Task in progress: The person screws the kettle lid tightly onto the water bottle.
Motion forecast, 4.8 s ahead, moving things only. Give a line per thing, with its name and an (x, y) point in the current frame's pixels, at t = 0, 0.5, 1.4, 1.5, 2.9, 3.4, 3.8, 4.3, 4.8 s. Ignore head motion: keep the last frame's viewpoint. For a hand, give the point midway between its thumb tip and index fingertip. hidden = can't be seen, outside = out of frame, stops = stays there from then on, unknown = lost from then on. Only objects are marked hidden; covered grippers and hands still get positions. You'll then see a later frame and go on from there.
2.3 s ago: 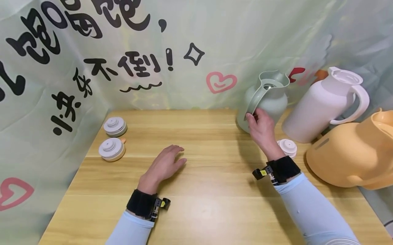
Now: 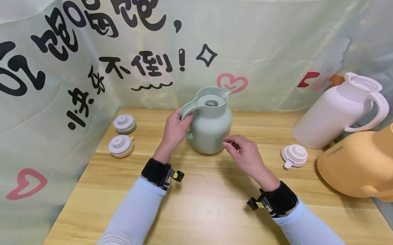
green and white screw lid: (125, 124) (125, 124) hidden hidden (163, 133) (179, 142) (187, 149) (202, 158) (215, 150)
left hand: (194, 114) (195, 111) (137, 109) (135, 111) (163, 129) (180, 139) (188, 147) (204, 156) (216, 150)
right hand: (227, 143) (233, 141) (239, 143) (239, 144) (239, 147) (238, 148) (238, 148) (238, 148) (234, 142)

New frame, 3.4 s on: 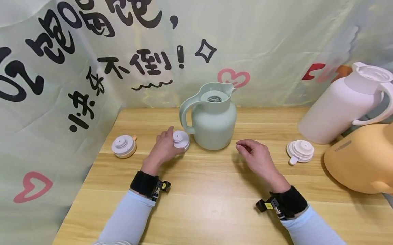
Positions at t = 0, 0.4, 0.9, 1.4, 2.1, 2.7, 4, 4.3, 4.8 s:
green and white screw lid: (180, 141) (188, 148) (203, 157) (216, 149) (225, 143) (237, 128) (213, 90) (212, 91) (212, 92)
left hand: (181, 138) (190, 146) (205, 155) (218, 149) (227, 145) (198, 126) (203, 123) stops
right hand: (241, 145) (241, 146) (241, 145) (236, 140) (237, 136) (248, 123) (220, 84) (218, 89) (216, 93)

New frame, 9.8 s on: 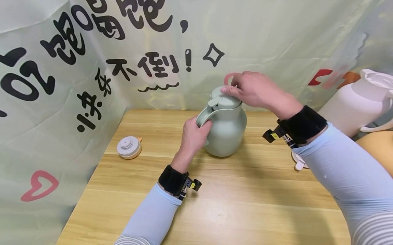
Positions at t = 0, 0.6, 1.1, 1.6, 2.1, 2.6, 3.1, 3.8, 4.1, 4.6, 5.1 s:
right hand: (228, 89) (227, 95) (227, 89) (227, 92) (226, 89) (227, 92) (225, 94) (227, 96) (226, 96) (225, 92) (225, 96)

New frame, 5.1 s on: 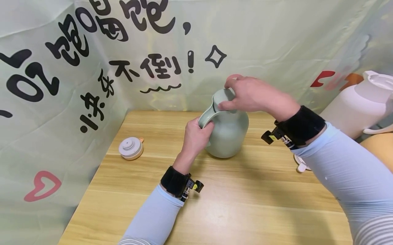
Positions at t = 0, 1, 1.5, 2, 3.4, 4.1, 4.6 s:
green thermos jug: (225, 129) (226, 128) (225, 128) (226, 129) (227, 127) (221, 125) (208, 121)
green and white screw lid: (224, 99) (226, 100) (225, 100) (225, 100) (227, 99) (221, 98) (206, 94)
left hand: (212, 127) (212, 128) (211, 127) (211, 126) (224, 129) (217, 127) (202, 123)
right hand: (227, 97) (230, 100) (228, 100) (228, 100) (234, 97) (243, 114) (243, 132)

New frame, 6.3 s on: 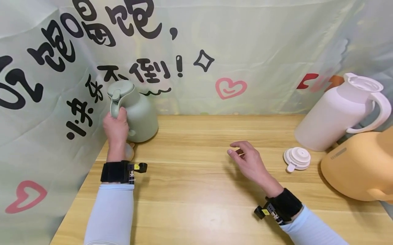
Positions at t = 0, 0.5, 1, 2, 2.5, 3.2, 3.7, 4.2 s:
green thermos jug: (136, 115) (125, 113) stops
green and white screw lid: (120, 89) (108, 88) stops
left hand: (124, 113) (110, 111) (106, 110) (178, 140) (198, 159) (199, 166) stops
right hand: (233, 149) (234, 150) (236, 150) (243, 152) (247, 151) (334, 93) (382, 92) (379, 100)

